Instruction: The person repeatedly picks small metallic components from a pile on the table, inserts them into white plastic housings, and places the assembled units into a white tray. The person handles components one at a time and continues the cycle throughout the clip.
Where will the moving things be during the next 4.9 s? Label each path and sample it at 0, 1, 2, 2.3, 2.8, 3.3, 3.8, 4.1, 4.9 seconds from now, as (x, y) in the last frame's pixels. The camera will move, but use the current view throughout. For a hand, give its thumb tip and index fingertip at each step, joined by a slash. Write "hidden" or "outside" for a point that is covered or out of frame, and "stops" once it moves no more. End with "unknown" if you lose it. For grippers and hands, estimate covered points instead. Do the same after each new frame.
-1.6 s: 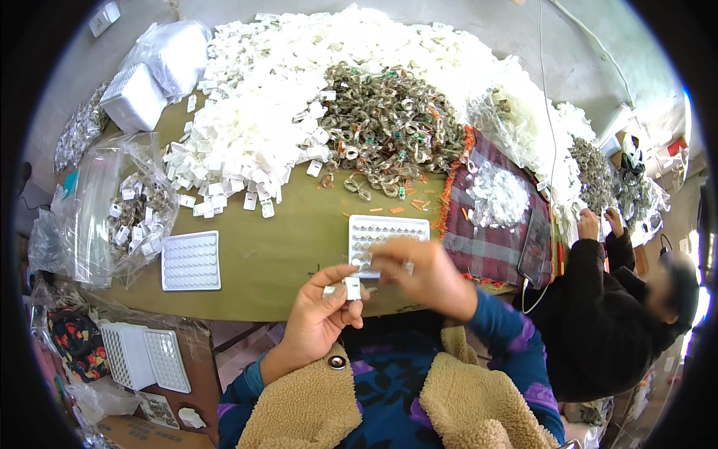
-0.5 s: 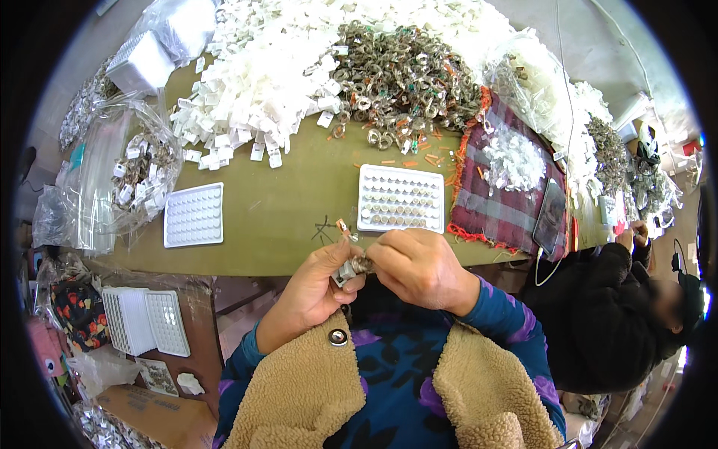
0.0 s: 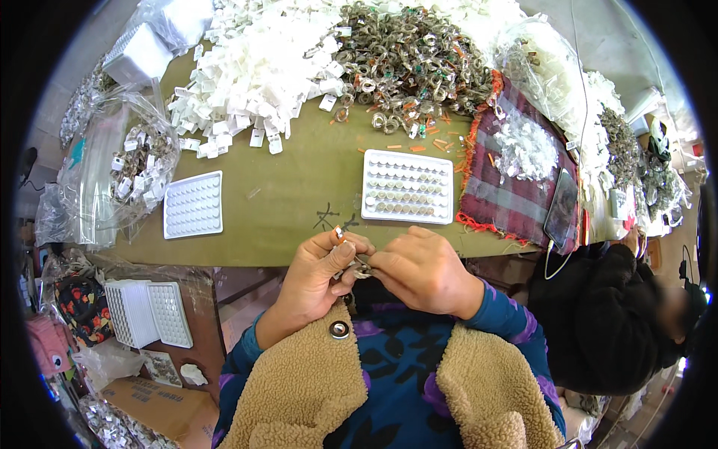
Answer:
white plastic housing with coiled wire: (342, 275) (349, 308) hidden hidden (110, 166) hidden hidden hidden hidden
coiled wire with small circuit board: (360, 269) (376, 281) (394, 291) (392, 272) (401, 257) (392, 273) (410, 236) (422, 232) (390, 244)
white hinged plastic housing: hidden hidden hidden hidden hidden (271, 141) (336, 195) (394, 242) (384, 229)
left hand: (349, 240)/(361, 246) (371, 275)/(375, 294) (390, 300)/(392, 263) (390, 288)/(384, 264) (132, 155)/(122, 137) (280, 147)/(263, 146) (327, 210)/(323, 191) (392, 251)/(393, 235) (371, 239)/(378, 229)
right hand: (383, 273)/(381, 263) (397, 266)/(381, 235) (386, 277)/(383, 274) (400, 262)/(389, 270) (409, 253)/(407, 253) (396, 274)/(394, 269) (411, 226)/(410, 222) (424, 218)/(420, 215) (397, 254)/(401, 237)

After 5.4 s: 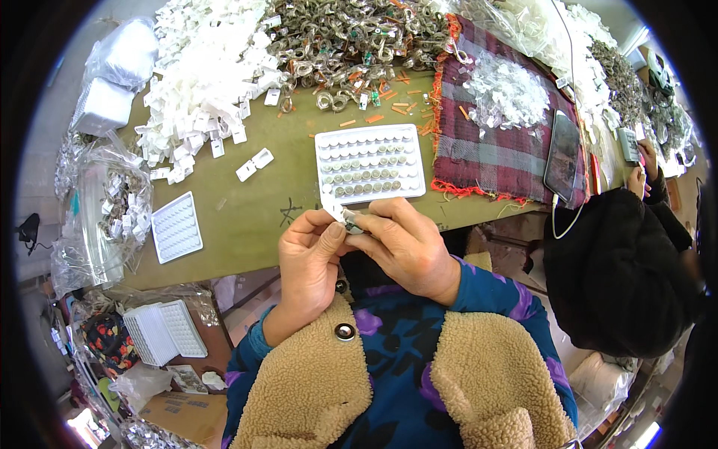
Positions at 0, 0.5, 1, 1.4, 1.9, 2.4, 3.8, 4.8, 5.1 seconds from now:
coiled wire with small circuit board: (352, 223) (347, 228) (354, 238) (361, 248) (361, 246) (366, 241) hidden (367, 237) (378, 235)
white hinged plastic housing: (339, 216) (330, 224) (339, 243) (342, 252) (355, 225) (359, 225) (371, 222) (363, 222) (373, 220)
left hand: (336, 225)/(339, 215) (343, 237)/(333, 220) (353, 252)/(335, 232) (355, 260)/(344, 240) (348, 236)/(360, 225) (355, 235)/(361, 225) (363, 234)/(376, 223) (362, 227)/(371, 215) (363, 230)/(377, 216)
right hand: (359, 239)/(362, 220) (368, 240)/(366, 227) (371, 245)/(374, 238) (372, 251)/(375, 256) (373, 247)/(365, 236) (406, 208)/(404, 193) (389, 243)/(376, 231) (418, 152)/(417, 139) (395, 227)/(394, 214)

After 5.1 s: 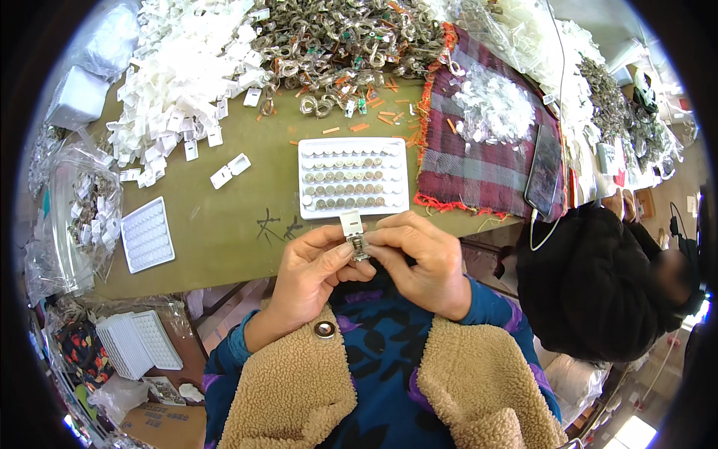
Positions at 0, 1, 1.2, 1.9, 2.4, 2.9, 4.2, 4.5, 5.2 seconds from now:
coiled wire with small circuit board: (360, 250) (362, 292) (362, 301) (419, 262) hidden hidden hidden hidden hidden
white hinged plastic housing: (356, 235) (347, 254) (358, 273) (393, 260) (381, 231) (375, 236) (312, 299) (327, 309) (290, 271)
left hand: (345, 245)/(358, 229) (349, 269)/(358, 256) (342, 272)/(360, 267) (383, 249)/(395, 246) (371, 221)/(378, 223) (363, 232)/(365, 226) (294, 298)/(309, 277) (309, 306)/(324, 288) (271, 276)/(286, 255)
right hand: (378, 242)/(378, 230) (345, 251)/(350, 254) (354, 272)/(357, 257) (461, 200)/(464, 191) (455, 137)/(463, 129) (457, 137)/(460, 129) (326, 286)/(321, 286) (342, 302)/(339, 305) (316, 242)/(310, 237)

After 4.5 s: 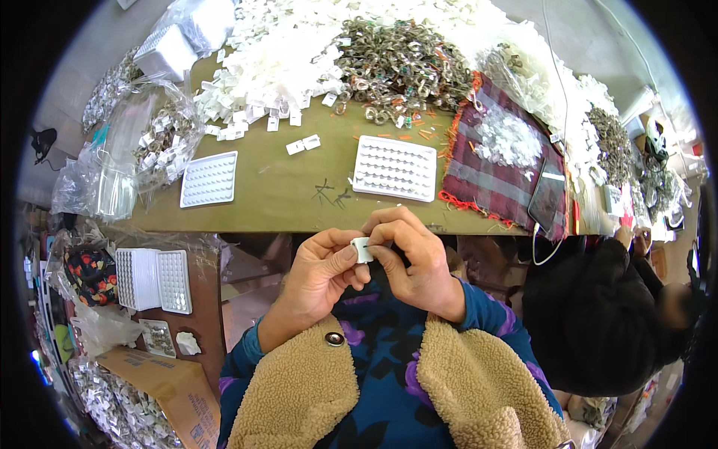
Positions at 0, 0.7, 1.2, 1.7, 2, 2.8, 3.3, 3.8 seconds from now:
white hinged plastic housing: (361, 250) (337, 220) (287, 201) hidden hidden hidden hidden hidden
white hinged plastic housing: (303, 145) (303, 145) (300, 156) (294, 188) (286, 188) (304, 224) (336, 247) (359, 201)
coiled wire with small circuit board: hidden hidden hidden hidden (349, 82) (344, 249) (342, 215) (371, 160)
left hand: (347, 246)/(361, 237) (321, 219)/(336, 208) (294, 190)/(302, 184) (296, 192)/(304, 189) (286, 193)/(297, 189) (292, 225)/(318, 217) (346, 252)/(341, 234) (364, 216)/(362, 198)
right hand: (374, 246)/(374, 242) (364, 198)/(361, 192) (320, 163)/(317, 159) (351, 112)/(347, 110) (347, 74)/(349, 70) (355, 247)/(344, 238) (343, 222)/(346, 217) (375, 163)/(374, 160)

